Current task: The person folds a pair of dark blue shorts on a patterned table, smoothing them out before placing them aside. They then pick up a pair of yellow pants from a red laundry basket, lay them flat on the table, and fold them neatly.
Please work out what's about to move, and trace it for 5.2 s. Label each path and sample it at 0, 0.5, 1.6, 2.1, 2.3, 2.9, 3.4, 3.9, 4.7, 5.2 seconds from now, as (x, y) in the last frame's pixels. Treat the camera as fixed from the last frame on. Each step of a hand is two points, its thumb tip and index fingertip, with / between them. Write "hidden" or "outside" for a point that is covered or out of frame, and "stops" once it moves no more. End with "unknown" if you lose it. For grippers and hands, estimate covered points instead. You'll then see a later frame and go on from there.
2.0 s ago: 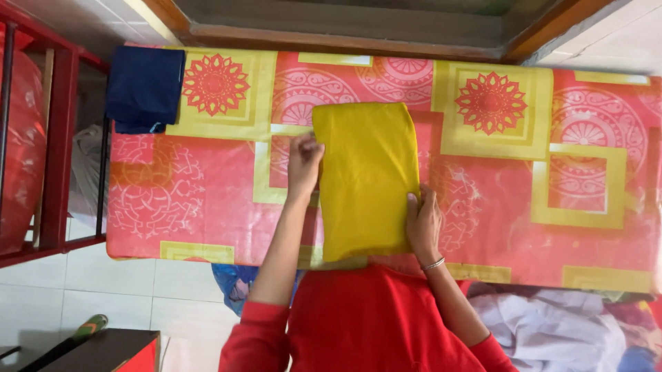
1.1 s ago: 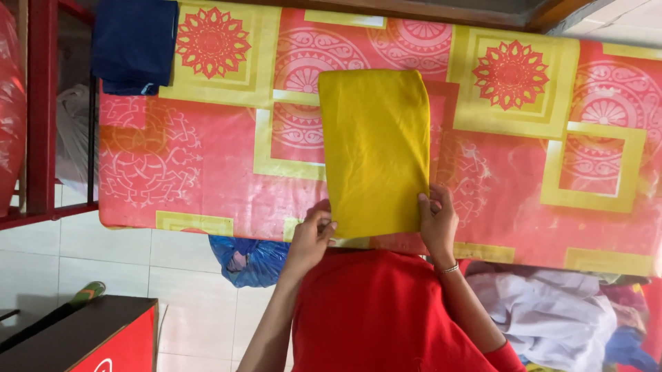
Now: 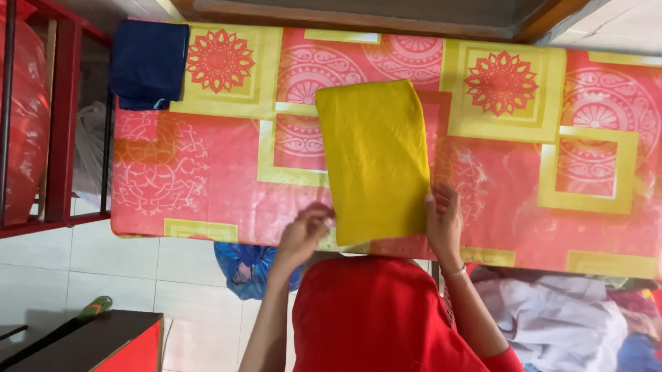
yellow pants: (374, 162) (371, 162) (371, 168) (304, 154) (291, 152) (383, 169) (397, 169) (393, 170) (419, 178) (411, 178)
left hand: (335, 221)/(327, 214) (345, 161)/(329, 159) (380, 172)/(379, 170) (144, 179)/(155, 167) (132, 183)/(125, 184) (227, 157)/(230, 141) (255, 123)/(252, 116) (289, 146)/(278, 126) (248, 147)/(238, 126) (255, 123)/(253, 95)
right hand: (428, 196)/(441, 184) (398, 153)/(412, 143) (468, 195)/(467, 186) (416, 187)/(421, 175) (391, 190)/(402, 173) (480, 197)/(481, 175) (409, 200)/(441, 176) (415, 172)/(449, 154) (636, 193)/(640, 192) (471, 171)/(489, 149)

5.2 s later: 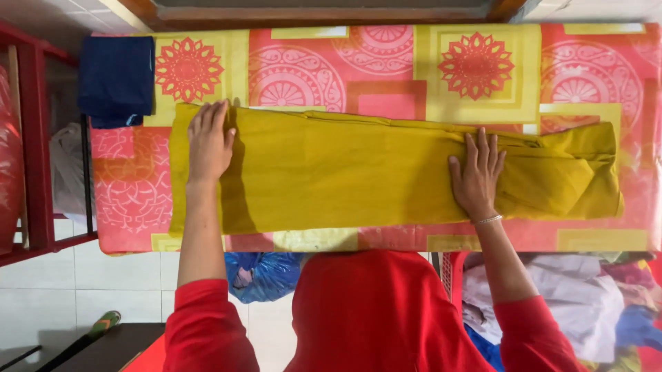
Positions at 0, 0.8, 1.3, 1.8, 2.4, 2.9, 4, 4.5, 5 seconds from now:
yellow pants: (393, 172) (389, 172) (390, 186) (390, 185) (387, 184) (386, 185) (391, 185) (397, 185) (391, 185)
left hand: (232, 131)/(226, 103) (198, 136)/(196, 124) (192, 218)/(194, 206) (200, 206)/(199, 193) (176, 210)/(183, 197) (183, 176)/(165, 171) (222, 212)/(218, 190) (175, 166)/(181, 170) (178, 199)/(186, 186)
right hand: (454, 159)/(470, 136) (430, 139)/(428, 128) (446, 172)/(440, 162) (433, 171)/(424, 156) (424, 173)/(417, 161) (407, 172)/(400, 164) (424, 172)/(420, 161) (443, 156)/(442, 158) (449, 162)/(446, 159)

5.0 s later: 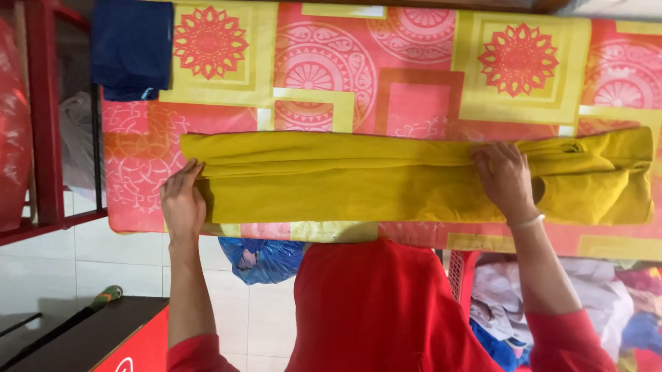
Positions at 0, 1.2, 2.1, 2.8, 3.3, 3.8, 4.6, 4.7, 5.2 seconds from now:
yellow pants: (417, 180) (410, 179) (393, 182) (380, 186) (431, 184) (469, 179) (467, 179) stops
left hand: (193, 181)/(202, 168) (185, 158)/(161, 146) (193, 168)/(200, 156) (182, 169)/(180, 146) (325, 191)/(330, 161) (312, 141)/(310, 117) (366, 147)/(365, 133) stops
right hand: (477, 159)/(474, 155) (435, 163)/(428, 146) (299, 164)/(304, 150) (266, 183)/(271, 151) (346, 156)/(338, 140) (368, 158)/(379, 148) (402, 163)/(409, 153) (404, 166)/(411, 159) (543, 194)/(601, 169)

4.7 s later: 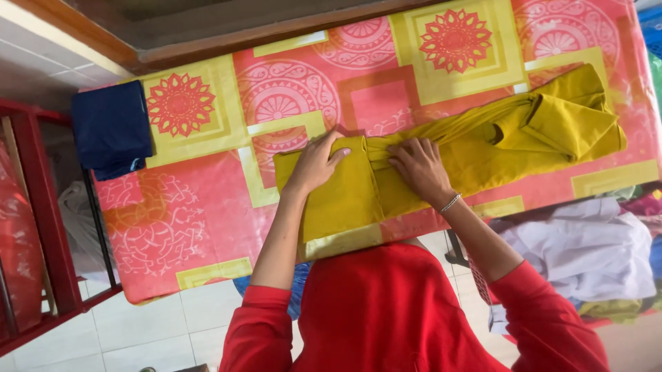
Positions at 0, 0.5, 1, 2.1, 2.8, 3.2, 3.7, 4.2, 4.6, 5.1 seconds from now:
yellow pants: (450, 156) (448, 159) (429, 159) (421, 154) (402, 150) (420, 140) (404, 148) (407, 143) (412, 142) (395, 160)
left hand: (349, 151)/(346, 140) (349, 154)/(345, 142) (308, 169)/(301, 155) (480, 154)/(486, 135) (493, 127)/(492, 128) (499, 127)/(495, 122) (482, 120)/(481, 117) (518, 108)/(530, 88) (503, 134)/(516, 123) (415, 126)/(425, 113)
right hand: (389, 162)/(393, 154) (524, 149)/(566, 111) (637, 133)/(646, 125) (625, 121)/(627, 123) (580, 180)/(572, 179) (633, 133)/(643, 123) (582, 185)/(602, 175) (588, 193)/(611, 184) (608, 131)/(637, 117) (525, 114)/(537, 102)

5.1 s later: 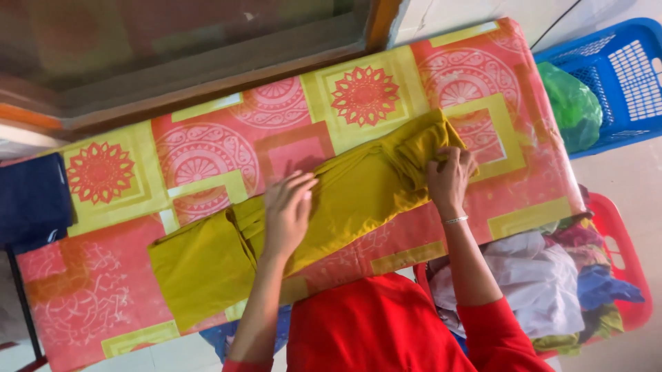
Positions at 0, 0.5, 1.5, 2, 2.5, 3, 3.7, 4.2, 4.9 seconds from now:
yellow pants: (316, 212) (323, 206) (294, 219) (346, 192) (351, 193) (272, 225) (302, 218) (322, 209) (345, 199)
left hand: (307, 193)/(317, 179) (160, 295)/(145, 294) (253, 307)/(246, 265) (249, 234)/(231, 219) (269, 232)/(256, 227) (277, 251)/(262, 219) (297, 268)/(279, 247) (301, 261)/(294, 242) (316, 250)/(306, 224)
right hand: (433, 163)/(441, 152) (385, 169)/(397, 146) (241, 242)/(252, 231) (326, 198)/(338, 172) (294, 215)/(295, 187) (292, 220)/(280, 211) (330, 222)/(339, 199) (367, 211)/(374, 198) (391, 199)/(406, 197)

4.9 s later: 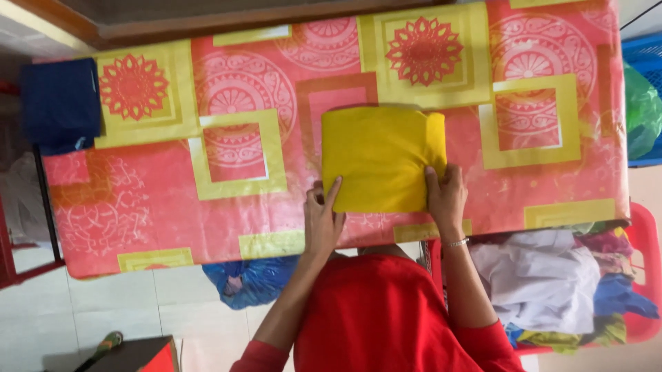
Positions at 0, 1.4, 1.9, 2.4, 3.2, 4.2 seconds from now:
yellow pants: (382, 160) (287, 185) (7, 90) (52, 98) (50, 101) (33, 105)
left hand: (342, 208)/(338, 178) (255, 196)/(234, 168) outside (62, 123)/(44, 104) (71, 132)/(49, 104) (113, 149)/(87, 128)
right hand: (430, 169)/(445, 170) (323, 164)/(328, 142) (80, 81)/(107, 58) (109, 86)/(132, 61) (108, 99)/(121, 65) (195, 213)/(184, 197)

